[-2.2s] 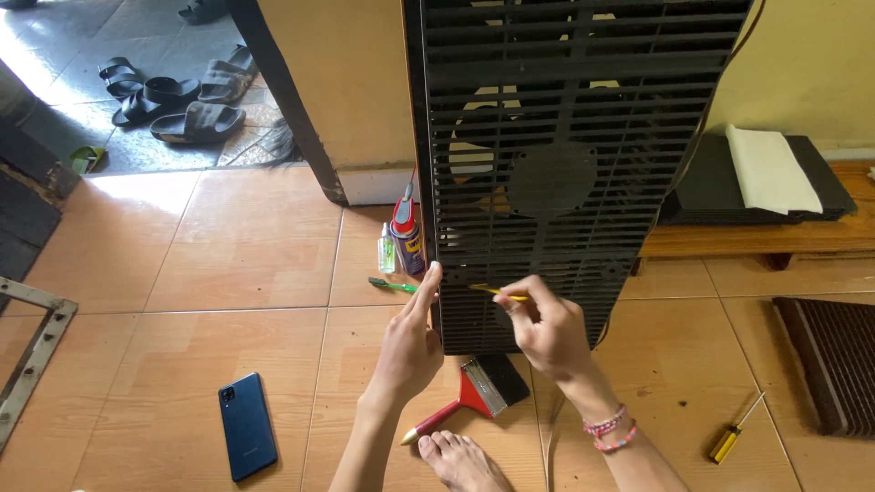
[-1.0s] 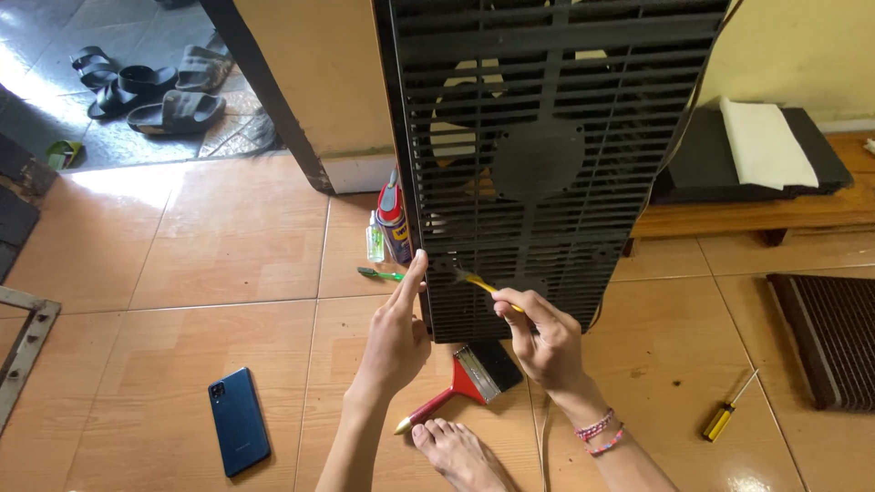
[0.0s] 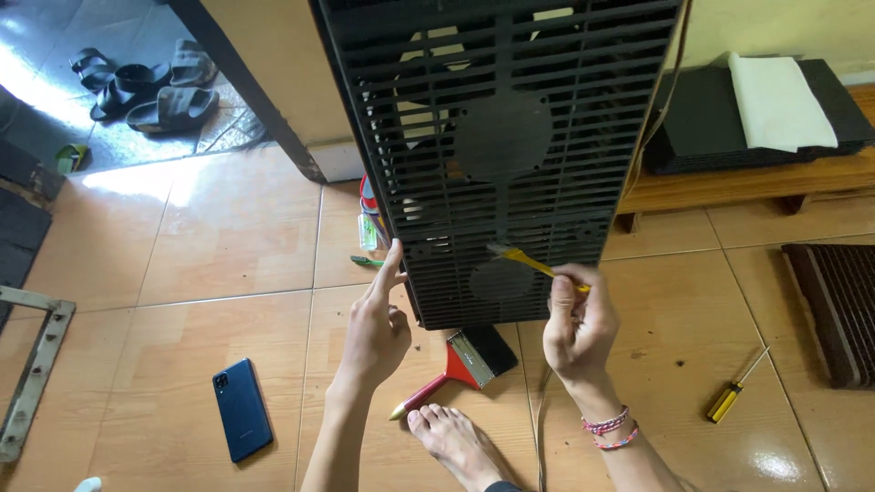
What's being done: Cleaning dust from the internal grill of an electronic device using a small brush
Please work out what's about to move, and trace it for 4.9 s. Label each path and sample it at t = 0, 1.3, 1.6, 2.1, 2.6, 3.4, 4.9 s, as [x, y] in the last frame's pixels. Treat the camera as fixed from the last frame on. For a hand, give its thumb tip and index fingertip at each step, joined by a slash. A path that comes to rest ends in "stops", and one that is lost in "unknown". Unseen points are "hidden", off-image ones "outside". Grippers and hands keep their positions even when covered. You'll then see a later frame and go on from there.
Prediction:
small yellow brush: [537, 265] [590, 257] [570, 266] [559, 251] [554, 249] [556, 239] [570, 239]
right hand: [568, 282]/[554, 274] [623, 292]/[606, 273] [607, 296]/[586, 283] [599, 273]/[581, 263] [567, 274]/[557, 264] [576, 258]/[564, 246] [569, 239]/[553, 241]

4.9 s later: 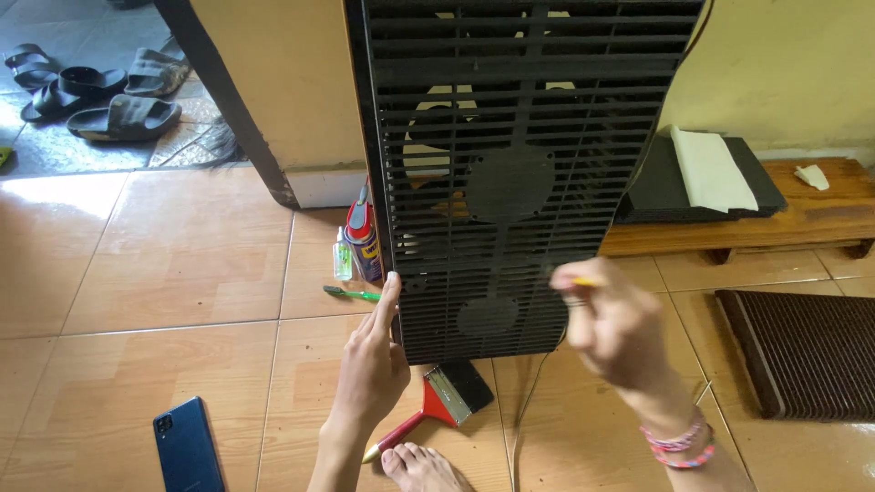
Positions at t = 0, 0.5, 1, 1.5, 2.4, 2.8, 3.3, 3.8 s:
small yellow brush: [577, 282] [562, 276] [558, 266] [543, 241] [551, 264] [554, 269] [586, 250] [593, 283]
right hand: [576, 282]/[561, 283] [576, 284]/[559, 286] [590, 263]/[570, 266] [534, 255]/[536, 254] [588, 264]/[566, 268] [569, 270]/[554, 280] [594, 244]/[582, 249] [611, 268]/[589, 284]

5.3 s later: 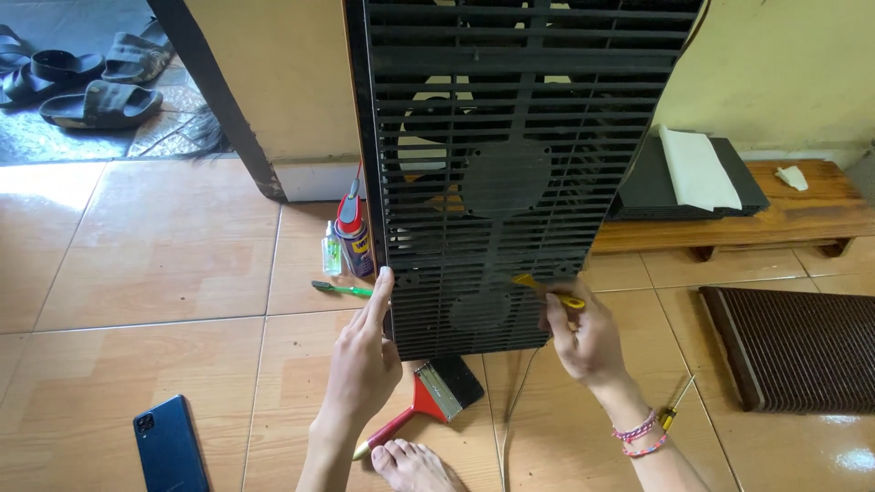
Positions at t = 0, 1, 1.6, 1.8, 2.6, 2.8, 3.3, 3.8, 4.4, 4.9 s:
small yellow brush: [547, 291] [555, 314] [591, 316] [566, 324] [603, 306] [601, 327] [602, 328] [625, 306] [598, 318] [602, 339]
right hand: [550, 300]/[544, 298] [559, 332]/[551, 324] [599, 321]/[584, 329] [574, 330]/[562, 341] [606, 326]/[595, 301] [616, 335]/[594, 323] [620, 334]/[587, 328] [645, 313]/[617, 302] [606, 324]/[587, 312] [610, 346]/[596, 336]

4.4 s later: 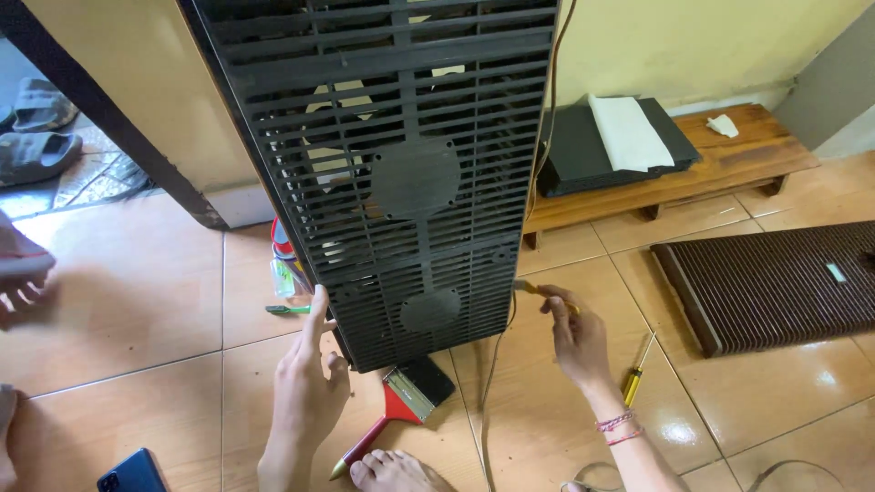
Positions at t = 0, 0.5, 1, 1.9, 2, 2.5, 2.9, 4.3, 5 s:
small yellow brush: [547, 297] [557, 315] [543, 332] [525, 329] [532, 331] [551, 325] [537, 334] [501, 346] [484, 317]
right hand: [555, 301]/[537, 292] [565, 321]/[552, 313] [551, 339]/[537, 333] [534, 344]/[524, 329] [544, 338]/[526, 330] [575, 344]/[557, 334] [536, 337]/[526, 339] [509, 351]/[493, 344] [493, 340]/[480, 317]

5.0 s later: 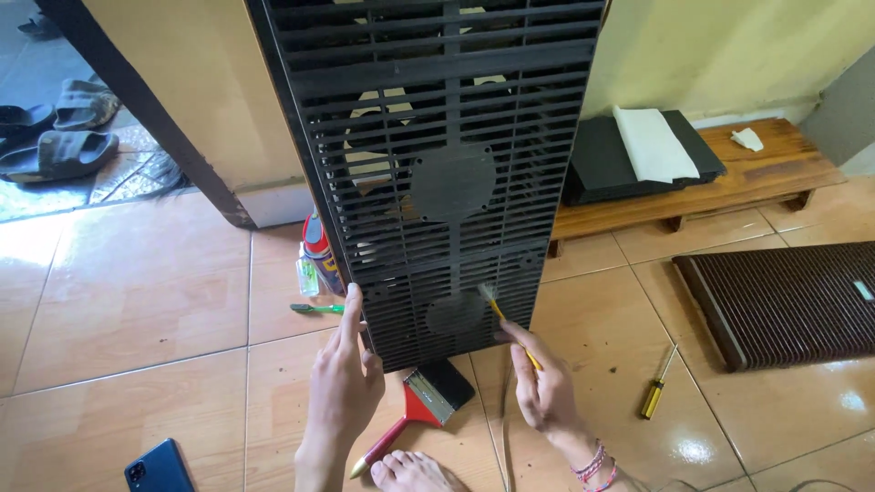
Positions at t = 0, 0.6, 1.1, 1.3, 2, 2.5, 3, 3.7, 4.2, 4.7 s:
small yellow brush: [509, 325] [539, 313] [525, 302] [500, 297] [490, 266] [500, 265] [456, 256] [418, 252] [418, 254] [425, 229]
right hand: [518, 348]/[505, 325] [553, 325]/[532, 310] [540, 321]/[516, 299] [510, 310]/[489, 295] [508, 275]/[478, 263] [510, 287]/[485, 273] [464, 261]/[447, 267] [425, 250]/[411, 261] [403, 257]/[390, 256] [448, 224]/[428, 239]

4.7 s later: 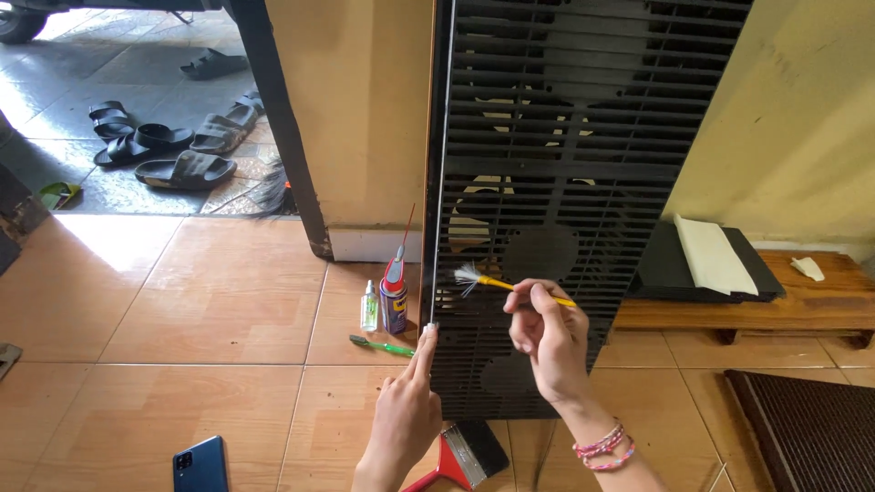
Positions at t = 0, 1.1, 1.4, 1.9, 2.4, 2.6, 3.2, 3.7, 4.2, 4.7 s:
small yellow brush: [514, 288] [489, 316] [472, 313] [512, 300] [498, 309] [517, 293] [476, 278] [485, 294] [519, 282] [478, 290]
left hand: [421, 399]/[431, 329] [375, 363]/[383, 394] [431, 370]/[400, 332] [433, 382]/[429, 348] [436, 381]/[427, 356] [435, 382]/[427, 357] [432, 388]/[428, 358] [430, 392]/[429, 359] [371, 362]/[378, 385] [426, 365]/[383, 330]
right hand: [535, 288]/[516, 298] [484, 320]/[478, 320] [464, 317]/[460, 316] [523, 299]/[503, 309] [503, 314]/[488, 318] [523, 294]/[507, 301] [485, 279]/[467, 286] [479, 300]/[474, 302] [530, 282]/[512, 292] [471, 301]/[465, 300]

